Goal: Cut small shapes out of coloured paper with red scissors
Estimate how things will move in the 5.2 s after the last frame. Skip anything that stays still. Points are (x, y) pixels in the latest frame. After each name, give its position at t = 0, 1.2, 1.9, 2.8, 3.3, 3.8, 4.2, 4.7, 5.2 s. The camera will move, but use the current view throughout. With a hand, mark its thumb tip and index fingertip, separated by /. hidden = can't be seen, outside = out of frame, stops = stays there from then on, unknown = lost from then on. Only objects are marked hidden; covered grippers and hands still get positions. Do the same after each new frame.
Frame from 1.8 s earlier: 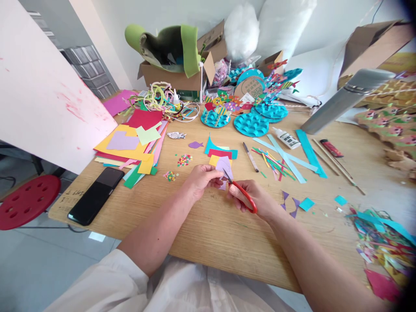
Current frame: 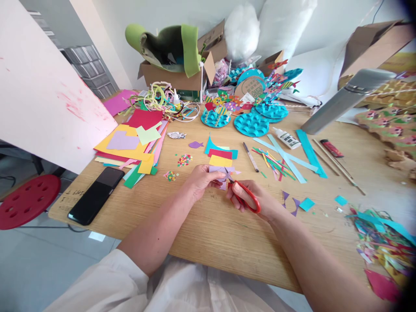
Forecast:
left hand: (227, 175)/(227, 175) (227, 177)/(228, 177) (226, 177)/(227, 176) (227, 176)/(227, 176) (227, 176)/(227, 175) (227, 177)/(227, 175) (227, 176)/(227, 176) (227, 175)/(228, 175) (223, 163)/(224, 171)

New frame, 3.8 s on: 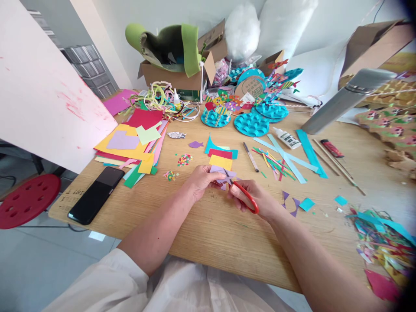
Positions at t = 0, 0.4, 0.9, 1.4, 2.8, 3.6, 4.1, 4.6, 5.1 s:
red-handled scissors: (242, 193) (242, 193) (243, 193) (245, 193) (246, 190) (248, 188) stops
small lilac paper piece: (221, 173) (221, 173) (221, 172) (222, 174) (223, 167) (226, 167) (230, 169) (232, 172) (232, 173)
left hand: (227, 177)/(227, 175) (227, 176)/(227, 176) (227, 174)/(228, 175) (223, 163)/(224, 170) (207, 150)/(216, 157) (221, 151)/(221, 162) (232, 161)/(224, 166) (233, 169)/(227, 168) (235, 169)/(229, 171)
right hand: (225, 189)/(233, 201) (225, 189)/(232, 201) (226, 187)/(232, 200) (228, 185)/(233, 199) (236, 178)/(231, 194) (239, 177)/(235, 193) stops

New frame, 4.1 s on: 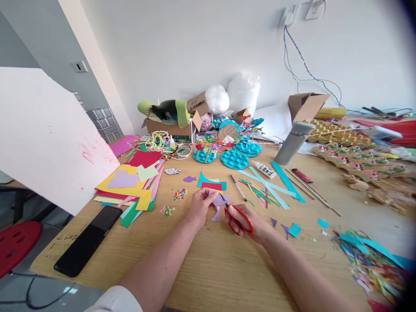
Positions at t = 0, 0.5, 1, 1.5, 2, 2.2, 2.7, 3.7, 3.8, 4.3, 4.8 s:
left hand: (220, 192)/(215, 198) (222, 200)/(217, 199) stops

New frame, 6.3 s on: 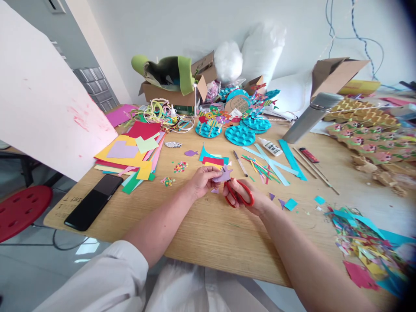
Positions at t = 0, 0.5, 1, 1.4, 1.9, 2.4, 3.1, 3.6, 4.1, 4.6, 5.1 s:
right hand: (229, 180)/(224, 195) (225, 185)/(227, 197) (229, 181)/(227, 195) (224, 187)/(230, 197) (220, 191)/(230, 198) (221, 186)/(229, 197) stops

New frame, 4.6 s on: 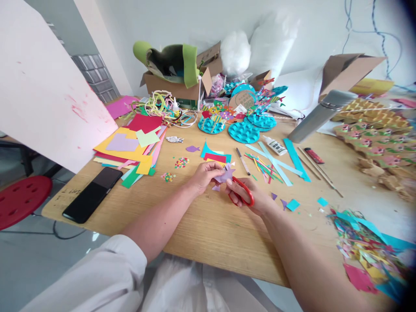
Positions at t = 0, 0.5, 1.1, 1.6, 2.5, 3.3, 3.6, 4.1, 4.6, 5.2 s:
small lilac paper piece: (224, 175) (224, 175) (224, 175) (227, 172) (221, 169) (216, 163) stops
left hand: (227, 172)/(221, 173) (227, 172)/(221, 173) (227, 171)/(221, 173) (228, 174)/(221, 174) (224, 169)/(220, 167) (219, 164)/(215, 166) (221, 165)/(220, 167) (222, 166)/(219, 166) (223, 168)/(219, 170) (225, 169)/(222, 170)

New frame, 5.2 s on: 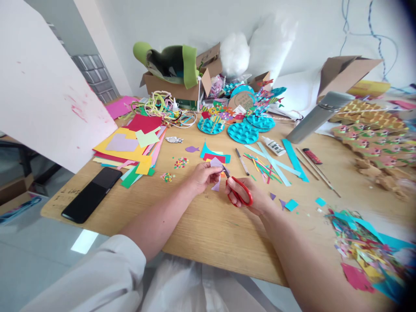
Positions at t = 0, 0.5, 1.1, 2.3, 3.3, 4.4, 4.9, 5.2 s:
right hand: (224, 180)/(224, 193) (227, 178)/(223, 194) (227, 178)/(226, 195) (227, 179)/(227, 196) (226, 178)/(227, 194) (222, 183)/(229, 197) (221, 186)/(234, 197) (221, 184)/(234, 197)

